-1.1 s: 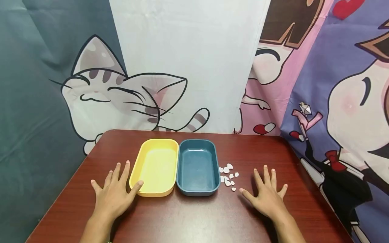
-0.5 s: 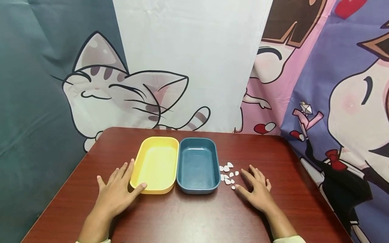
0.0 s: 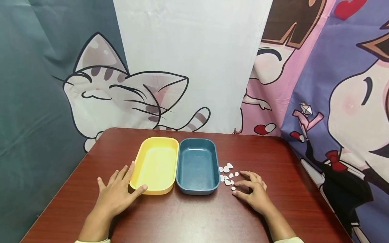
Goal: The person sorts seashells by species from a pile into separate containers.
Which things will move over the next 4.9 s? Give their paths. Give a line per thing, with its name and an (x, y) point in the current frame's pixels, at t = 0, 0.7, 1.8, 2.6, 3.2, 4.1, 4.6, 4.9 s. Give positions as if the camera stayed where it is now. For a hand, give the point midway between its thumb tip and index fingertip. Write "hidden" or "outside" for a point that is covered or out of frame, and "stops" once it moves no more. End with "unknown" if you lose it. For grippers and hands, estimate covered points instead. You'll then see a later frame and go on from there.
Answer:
small white seashell: (233, 188) (234, 189) (231, 173) (216, 167) hidden hidden hidden hidden
right hand: (233, 190) (234, 192) (230, 176) (216, 170) (225, 167) (238, 168) (237, 172) (236, 176)

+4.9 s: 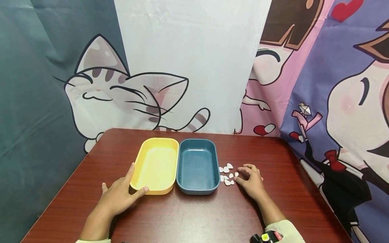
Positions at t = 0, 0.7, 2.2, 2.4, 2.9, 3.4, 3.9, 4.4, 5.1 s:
small white seashell: (236, 174) (236, 174) (236, 165) (233, 163) (224, 160) (211, 178) stops
right hand: (236, 176) (235, 177) (236, 165) (233, 163) (222, 160) (215, 162) (223, 162) (232, 166) (233, 172)

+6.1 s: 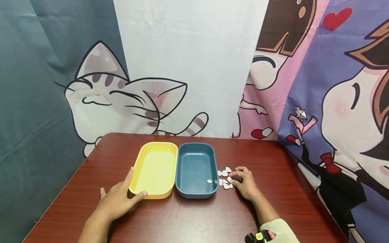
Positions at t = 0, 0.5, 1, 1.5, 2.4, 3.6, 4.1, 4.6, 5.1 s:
small white seashell: (229, 179) (229, 179) (230, 178) (231, 173) (219, 164) (206, 179) stops
right hand: (229, 181) (230, 182) (231, 181) (232, 176) (219, 167) (223, 171) (228, 176) (229, 183) (231, 187)

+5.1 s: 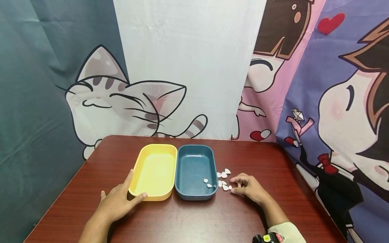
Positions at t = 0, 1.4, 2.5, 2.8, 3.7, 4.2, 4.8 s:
small white seashell: (230, 188) (231, 186) (223, 173) (218, 172) (208, 184) stops
right hand: (231, 188) (231, 189) (221, 175) (217, 175) (216, 175) (222, 179) (225, 182)

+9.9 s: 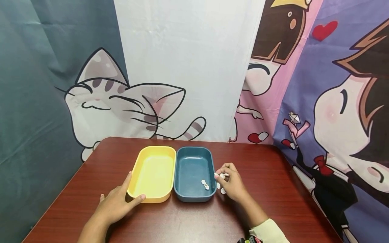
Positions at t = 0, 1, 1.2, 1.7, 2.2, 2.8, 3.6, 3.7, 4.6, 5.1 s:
small white seashell: (216, 175) (207, 172) (207, 172) (207, 172) (207, 172) (207, 172) (207, 172) (207, 172) (207, 172) hidden
larger white seashell: (226, 173) (226, 173) (226, 173) (226, 173) (226, 173) (226, 173) (227, 173) (227, 173) (219, 161) (200, 162)
right hand: (215, 177) (216, 171) (219, 171) (225, 173) (225, 175) (225, 173) (226, 175) (226, 174) (218, 163) (199, 163)

